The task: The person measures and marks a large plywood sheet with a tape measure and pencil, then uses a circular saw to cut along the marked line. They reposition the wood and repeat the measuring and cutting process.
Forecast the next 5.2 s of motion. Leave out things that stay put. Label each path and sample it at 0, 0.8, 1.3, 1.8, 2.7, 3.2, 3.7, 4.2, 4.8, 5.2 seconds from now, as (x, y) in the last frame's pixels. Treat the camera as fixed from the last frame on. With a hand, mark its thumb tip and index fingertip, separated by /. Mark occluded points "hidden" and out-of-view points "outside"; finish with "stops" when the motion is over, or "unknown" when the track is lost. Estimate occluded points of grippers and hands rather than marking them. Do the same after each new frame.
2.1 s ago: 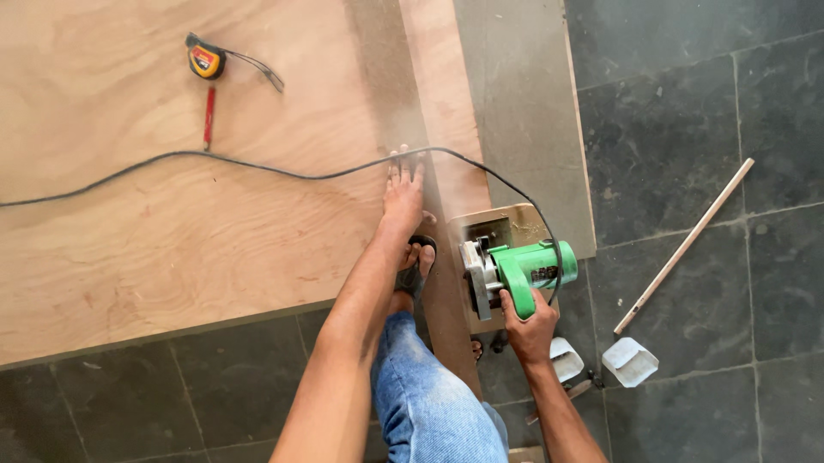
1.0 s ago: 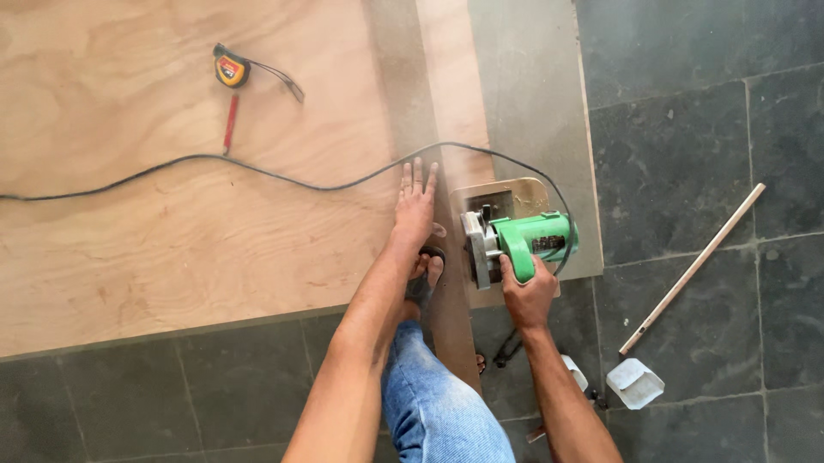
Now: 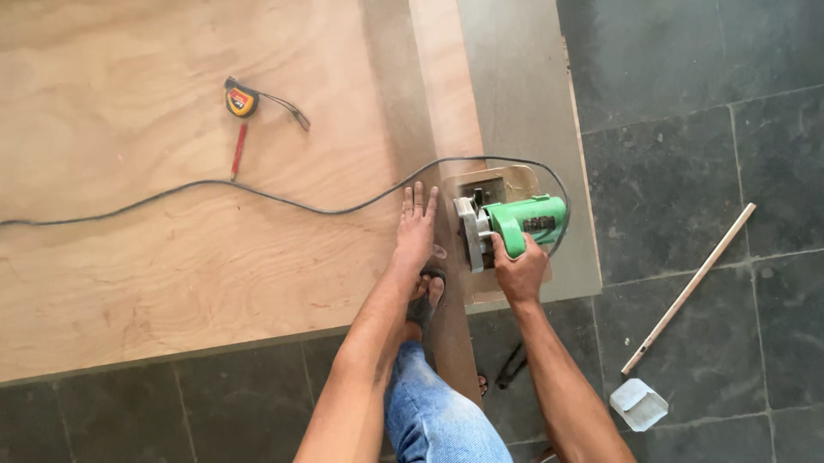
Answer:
green circular saw: (506, 224) (503, 215) (504, 208) (498, 175) (493, 138) (492, 141) (487, 106) (485, 96) stops
left hand: (442, 260)/(434, 189) (427, 225)/(421, 154) (425, 216)/(420, 143) (428, 217)/(422, 143) (427, 215)/(422, 143) (419, 166)/(411, 95) stops
right hand: (496, 233)/(504, 242) (491, 224)/(498, 232) (491, 217)/(500, 225) (487, 181)/(495, 192) (479, 142)/(486, 152) (479, 143)/(490, 154) (473, 104)/(483, 117) (470, 93)/(477, 102) stops

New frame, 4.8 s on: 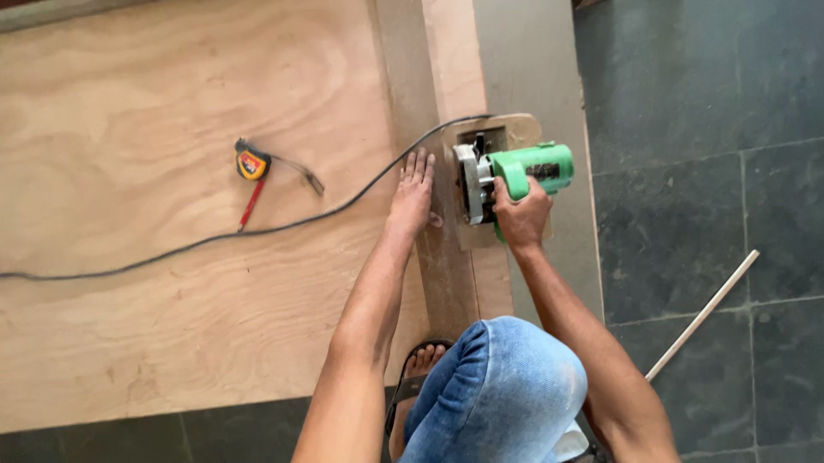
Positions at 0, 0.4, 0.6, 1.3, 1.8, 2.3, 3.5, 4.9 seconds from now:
green circular saw: (510, 172) (508, 173) (508, 171) (507, 177) (505, 169) (508, 169) (497, 183) (506, 175)
black power cord: (319, 216) (319, 216) (319, 216) (319, 216) (319, 216) (319, 216) (344, 166) (300, 220)
left hand: (436, 225)/(430, 154) (435, 227)/(429, 155) (435, 227)/(429, 155) (435, 228)/(428, 157) (434, 226)/(426, 159) (432, 223)/(424, 154) (451, 124)/(451, 118) (434, 142)/(426, 108)
right hand: (497, 176)/(503, 185) (495, 177)/(500, 185) (495, 176)/(500, 184) (495, 178)/(507, 187) (491, 178)/(504, 178) (494, 180)/(505, 188) (483, 127)/(476, 92) (494, 181)/(499, 191)

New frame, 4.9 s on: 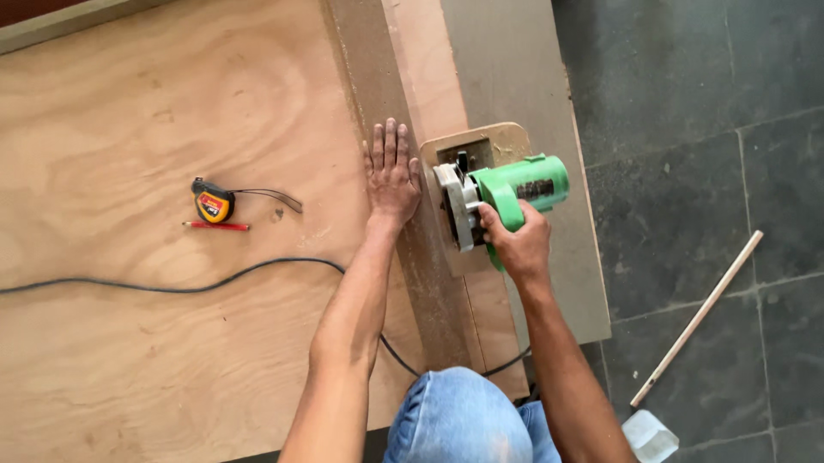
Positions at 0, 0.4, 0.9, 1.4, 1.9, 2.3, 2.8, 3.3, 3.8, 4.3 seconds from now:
green circular saw: (496, 193) (500, 216) (497, 205) (491, 168) (479, 106) (476, 95) (471, 87) (456, 1) outside outside
left hand: (413, 158)/(400, 122) (408, 145)/(399, 109) (406, 125)/(397, 89) (405, 126)/(395, 89) (404, 125)/(397, 88) (401, 114)/(392, 78) (386, 63)/(378, 23) (387, 62)/(379, 22) (379, 25)/outside (377, 21)/outside
right hand: (483, 205)/(489, 213) (490, 239)/(495, 243) (487, 220)/(496, 225) (478, 177)/(486, 188) (463, 109)/(470, 122) (459, 97)/(464, 107) (455, 87)/(466, 103) outside/(444, 10) outside/(442, 4) outside

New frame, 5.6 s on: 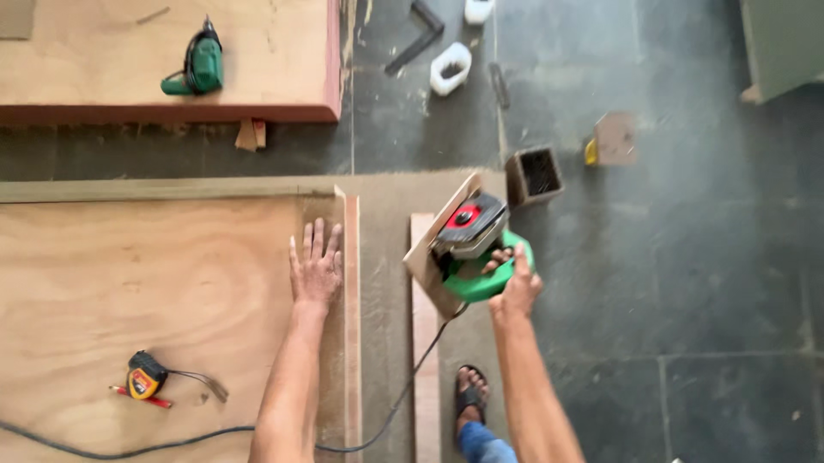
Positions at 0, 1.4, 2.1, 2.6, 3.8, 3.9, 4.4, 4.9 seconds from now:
green circular saw: (472, 244) (409, 394) (566, 436) (556, 459) outside stops
yellow and black tape measure: (146, 377) (146, 377) (146, 377) (146, 377) (146, 377) (146, 377) (221, 385) outside
red pencil: (142, 396) (142, 396) (142, 396) (142, 396) (142, 396) (142, 396) (184, 396) outside
black power cord: (206, 435) (206, 435) (206, 435) (199, 458) outside stops
left hand: (338, 255)/(336, 226) (411, 411)/(388, 421) outside outside outside outside outside outside
right hand: (520, 246)/(509, 252) (529, 446)/(532, 427) (621, 454)/(588, 404) outside/(551, 462) outside outside (211, 416)/(206, 397) outside

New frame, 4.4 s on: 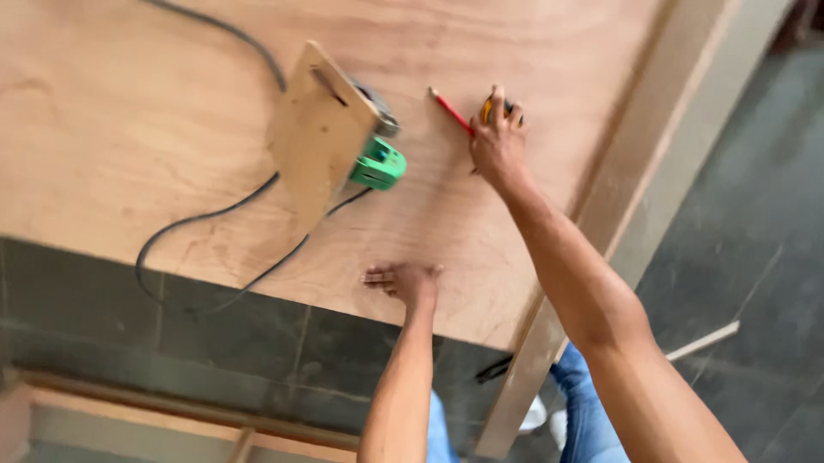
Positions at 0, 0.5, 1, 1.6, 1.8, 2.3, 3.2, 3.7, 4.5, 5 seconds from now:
yellow and black tape measure: (501, 112) (518, 222) (518, 222) (518, 222) (518, 222) (518, 222) (446, 359) (483, 393) (489, 428) outside
red pencil: (452, 112) (574, 243) (577, 331) (526, 309) (559, 294) (597, 346) (554, 332) (523, 377) (603, 443) outside
long brown guide plank: (618, 180) (618, 180) (564, 226) (489, 187) (396, 164) (374, 196) stops
left hand: (440, 263)/(368, 269) (432, 261)/(373, 251) (512, 354)/(499, 369) (424, 341)/(419, 348) (364, 298)/(359, 311) (496, 225)/(470, 208) (449, 353)/(454, 336) (491, 395)/(485, 372) (497, 433)/(501, 416) outside
right hand: (478, 142)/(479, 120) (560, 265)/(564, 263) (561, 345)/(557, 339) (514, 330)/(503, 324) (547, 319)/(528, 317) (607, 346)/(595, 340) (552, 327)/(552, 315) (508, 380)/(512, 369) (591, 439)/(590, 432) outside

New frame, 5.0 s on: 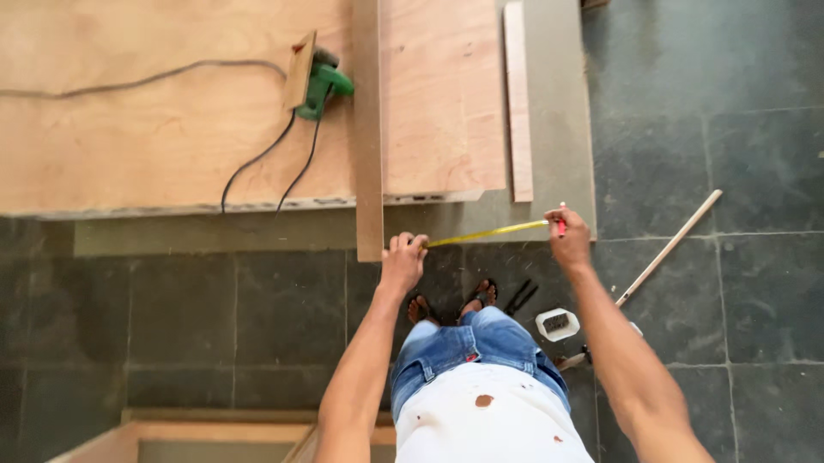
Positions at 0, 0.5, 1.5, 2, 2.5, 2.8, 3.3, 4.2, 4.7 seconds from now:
yellow and black tape measure: (417, 246) (350, 275) (457, 188) (432, 171) (399, 182) stops
red pencil: (561, 223) (546, 251) (498, 185) (514, 165) (512, 166) (512, 171) (488, 176) (490, 169) (491, 169)
left hand: (423, 256)/(423, 243) (361, 271)/(342, 262) (465, 195)/(457, 174) (437, 180)/(433, 170) (420, 174)/(424, 165) (435, 173)/(433, 173) stops
right hand: (551, 220)/(549, 216) (539, 242)/(538, 240) (486, 185)/(486, 181) (504, 167)/(506, 165) (504, 165)/(505, 162) (503, 167)/(504, 164) (481, 175)/(477, 170) stops

